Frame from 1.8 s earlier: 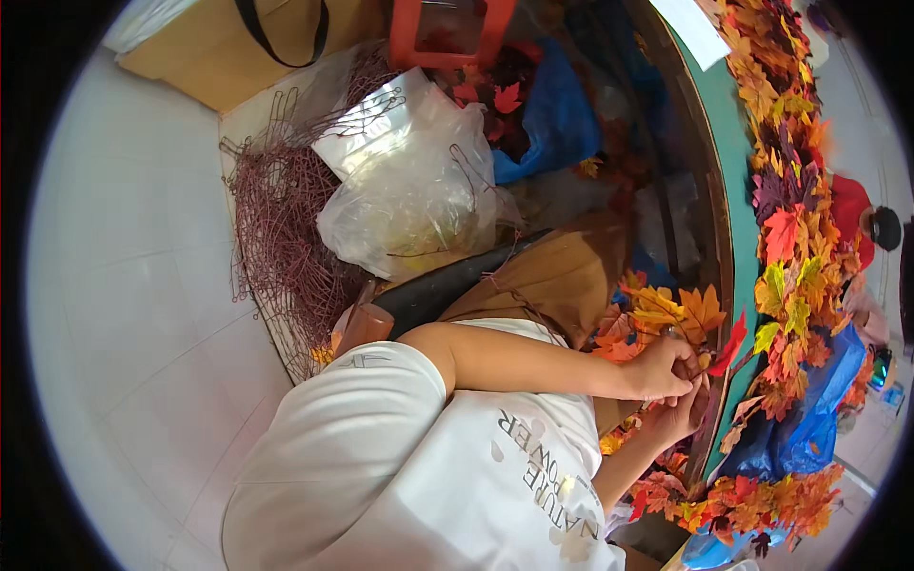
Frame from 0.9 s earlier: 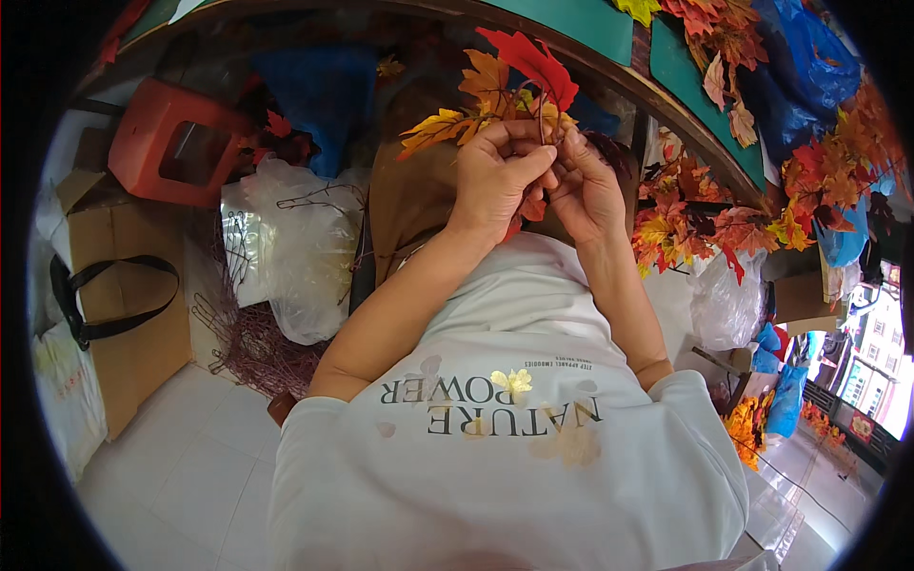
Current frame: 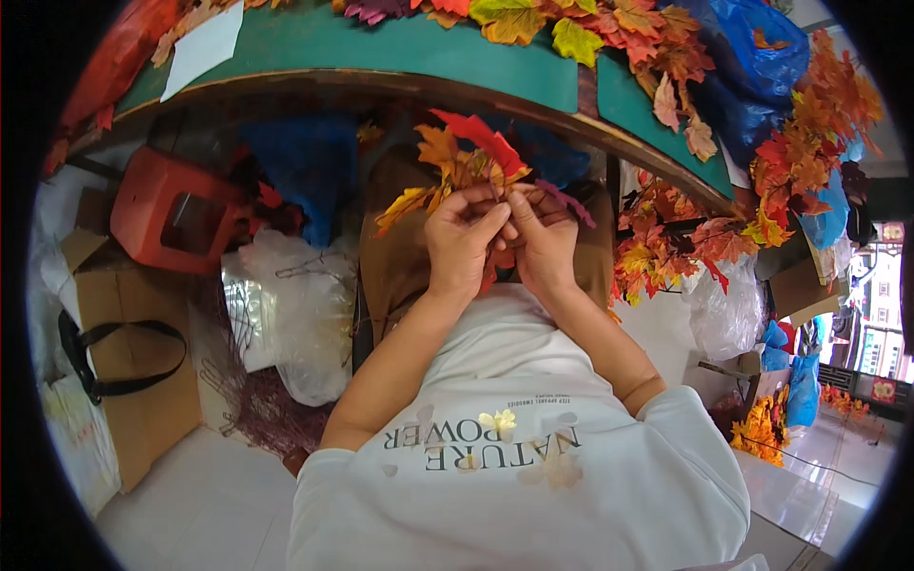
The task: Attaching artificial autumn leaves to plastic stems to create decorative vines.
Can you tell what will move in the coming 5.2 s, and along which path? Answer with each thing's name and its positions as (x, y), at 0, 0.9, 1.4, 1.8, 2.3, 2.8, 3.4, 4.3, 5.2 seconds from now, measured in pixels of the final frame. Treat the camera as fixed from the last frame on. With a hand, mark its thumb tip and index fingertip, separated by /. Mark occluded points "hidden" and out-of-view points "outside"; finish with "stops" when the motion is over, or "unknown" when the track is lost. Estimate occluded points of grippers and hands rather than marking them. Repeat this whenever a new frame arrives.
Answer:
artificial autumn leaf vine: (446, 171) (452, 170) (492, 165) (461, 151) (357, 154) (339, 144) (346, 142) (350, 153) (314, 173)
red and purple leaf sprig: (500, 160) (504, 159) (574, 139) (574, 173) (531, 170) (504, 162) (494, 167) (499, 166) (503, 179)
golden orange leaf sprig: hidden hidden hidden (498, 148) (452, 151) (431, 180) (435, 188) (436, 172) (434, 171)
left hand: (506, 208)/(502, 191) (495, 208)/(497, 199) (475, 189)/(499, 197) (422, 176)/(451, 161) (342, 161)/(335, 137) (344, 153)/(324, 159) (362, 154)/(345, 155) (350, 174)/(329, 153) (296, 166)/(297, 152)
right hand: (516, 197)/(513, 193) (508, 179)/(507, 175) (565, 176)/(555, 166) (574, 205)/(556, 192) (540, 195)/(529, 190) (525, 193)/(515, 191) stops

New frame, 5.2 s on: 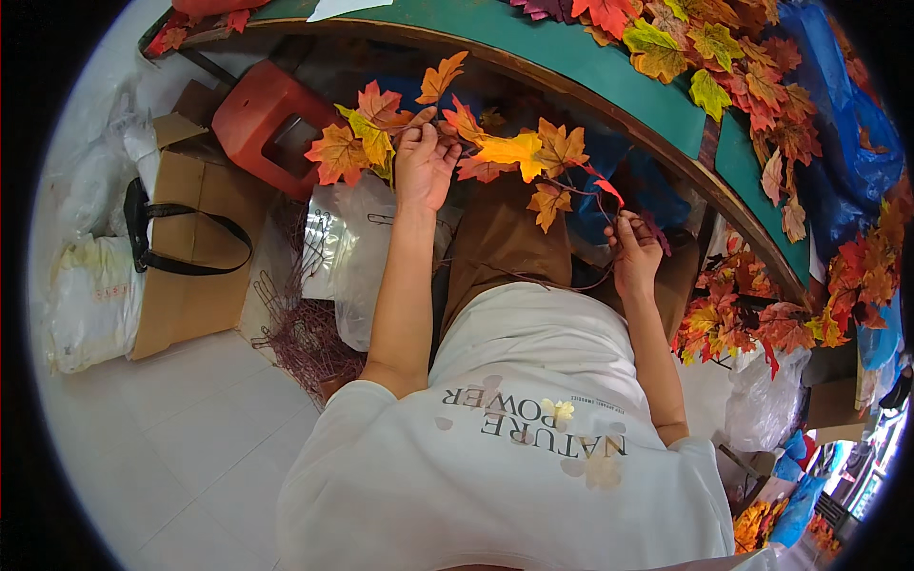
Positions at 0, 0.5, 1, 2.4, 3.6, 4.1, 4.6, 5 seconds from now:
artificial autumn leaf vine: (443, 136) (452, 138) (446, 138) (504, 158) (500, 156) (482, 152) (494, 123) (515, 144)
red and purple leaf sprig: (611, 200) (602, 190) (603, 190) (581, 222) (595, 195) (675, 222) (836, 171) (775, 78)
golden orange leaf sprig: (554, 171) (554, 185) (555, 181) hidden (573, 151) (561, 151) (567, 159) (585, 177)
left hand: (429, 124)/(433, 111) (441, 127)/(444, 114) (438, 126)/(438, 118) (554, 184)/(565, 177) (563, 178)/(555, 153) (538, 168)/(536, 156) (542, 166)/(545, 147) (568, 193)/(566, 168)
right hand: (625, 218)/(621, 212) (618, 220)/(612, 219) (619, 221)/(612, 219) (595, 258)/(596, 236) (602, 232)/(609, 201) (645, 213)/(638, 206) (810, 174)/(811, 171) (742, 65)/(774, 61)

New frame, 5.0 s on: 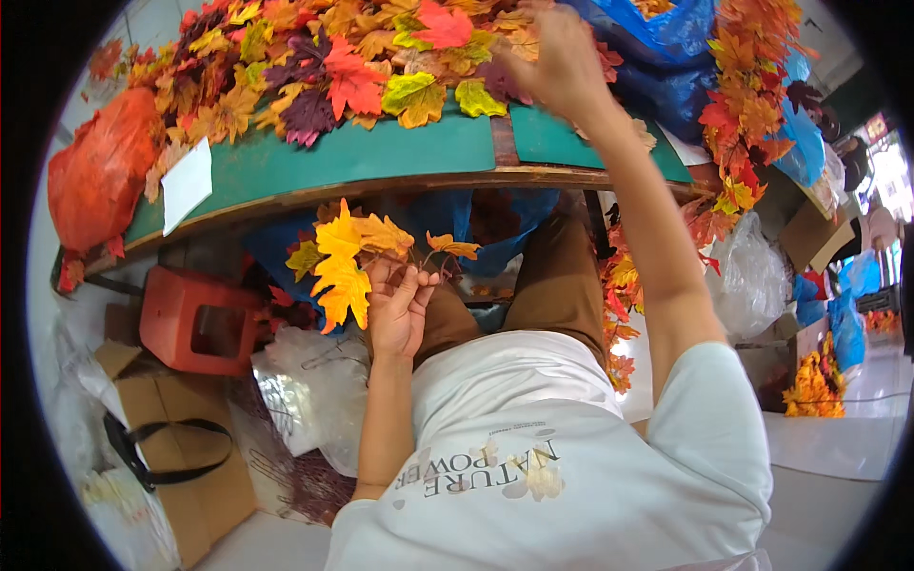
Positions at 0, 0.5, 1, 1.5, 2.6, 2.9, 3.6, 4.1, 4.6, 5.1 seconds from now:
artificial autumn leaf vine: (350, 257) (363, 266) (388, 245) (392, 239) (373, 257) (368, 263) (374, 261) (367, 261) (348, 267) (362, 272)
golden orange leaf sprig: (426, 243) (424, 228) (496, 31) (526, 95) stops
peach leaf sprig: (622, 123) (622, 123) (622, 123) (604, 118) (494, 223) (458, 248) (462, 248) (453, 251) (415, 243) (413, 230)
left hand: (413, 269)/(402, 249) (440, 271)/(434, 248) (456, 280)/(456, 260) (461, 284)/(460, 257) (457, 278)/(446, 250) (449, 276)/(439, 251) (456, 276)/(445, 247) (445, 277)/(435, 258) (391, 259)/(395, 247) (451, 274)/(459, 265)
right hand: (488, 50)/(520, 19) (448, 264)/(453, 264) (525, 49)/(537, 41) (617, 115)/(617, 116) (496, 218)/(499, 196) (458, 254)/(459, 248) (468, 251)/(466, 249) (456, 266)/(452, 270) (459, 278)/(448, 274) (461, 264)/(457, 235)

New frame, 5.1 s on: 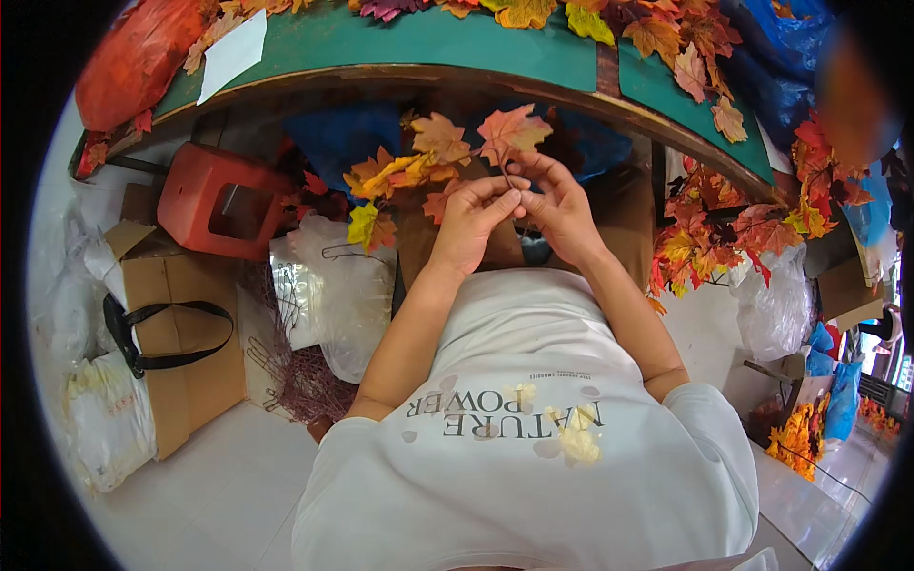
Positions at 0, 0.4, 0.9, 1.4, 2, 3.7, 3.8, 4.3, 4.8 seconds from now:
artificial autumn leaf vine: (414, 171) (374, 181) (388, 168) (392, 169) (394, 168) (395, 181) (398, 173) (394, 187) (395, 190)
peach leaf sprig: (480, 138) (406, 123) (440, 128) (446, 131) (449, 133) (453, 141) (458, 130) (426, 144) (431, 148)
red-orange veined leaf sprig: hidden hidden hidden hidden hidden outside (598, 48) (505, 145) (509, 143)
left hand: (514, 194)/(524, 188) (437, 167)/(443, 156) (459, 170)/(464, 157) (462, 168)/(468, 159) (463, 168)/(468, 159) (471, 177)/(474, 158) (483, 172)/(481, 153) (488, 179)/(473, 158) (492, 181)/(478, 159)
right hand: (527, 187)/(527, 156) (586, 89)/(585, 72) (594, 29)/outside (621, 18)/outside (584, 25)/(560, 11) outside (591, 72)/(582, 70) (506, 160)/(503, 150) (506, 162)/(498, 155)

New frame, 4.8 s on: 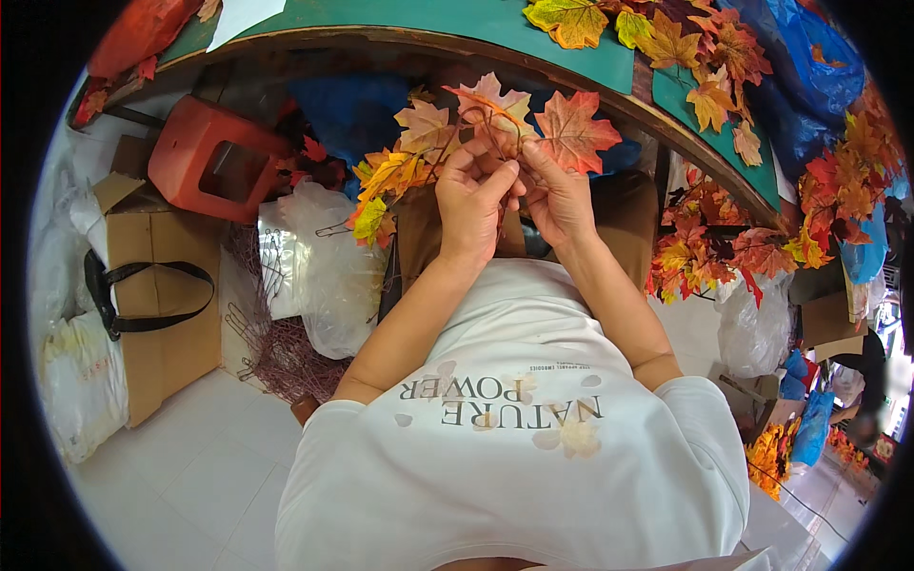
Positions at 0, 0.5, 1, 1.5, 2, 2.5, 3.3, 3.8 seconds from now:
artificial autumn leaf vine: (410, 160) (411, 159) (413, 161) (412, 162) (410, 162) (413, 162) (413, 150) (384, 105)
red-orange veined leaf sprig: (536, 128) (540, 132) (537, 129) (534, 131) (536, 129) (538, 134) (441, 159) (381, 70)
left hand: (514, 164)/(501, 140) (515, 166)/(504, 143) (517, 167)/(508, 144) (517, 166)/(509, 145) (519, 167)/(511, 145) (516, 163)/(511, 146) (475, 161)/(483, 144) (423, 132)/(422, 123)
right hand: (531, 148)/(522, 139) (534, 151)/(524, 143) (536, 151)/(531, 145) (537, 152)/(529, 147) (538, 152)/(532, 147) (532, 158)/(532, 149) (504, 193)/(506, 164) (625, 132)/(628, 117)

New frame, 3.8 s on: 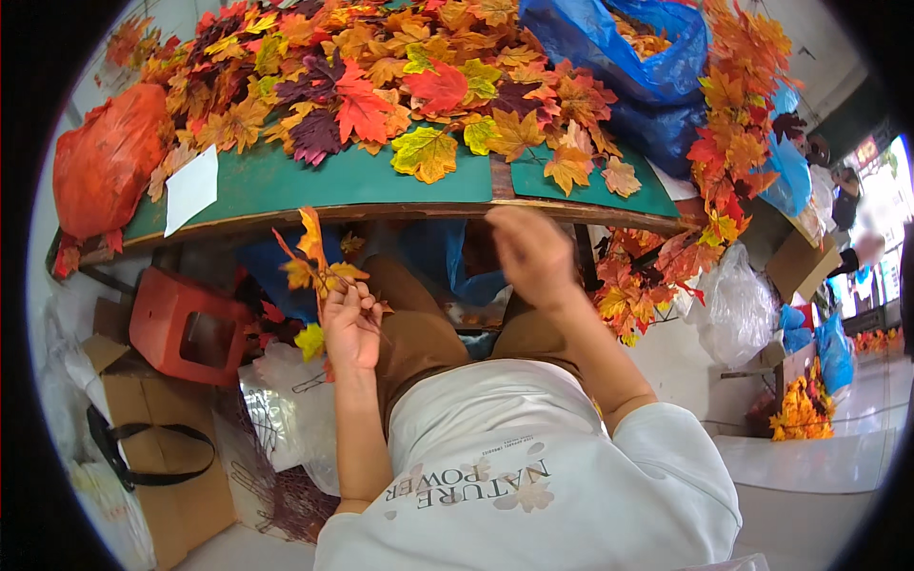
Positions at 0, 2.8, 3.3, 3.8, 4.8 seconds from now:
artificial autumn leaf vine: (317, 271) (371, 305) (367, 297) (363, 290) (352, 315)
red and purple leaf sprig: (457, 90) (457, 90) (457, 90) (502, 45) (442, 235)
red-orange veined leaf sprig: (307, 243) (414, 268) (396, 263) (387, 252) (364, 241)
left hand: (351, 286)/(349, 279) (450, 306)/(450, 296) (435, 299)/(434, 287) (425, 289)/(425, 278) (422, 291)/(416, 278)

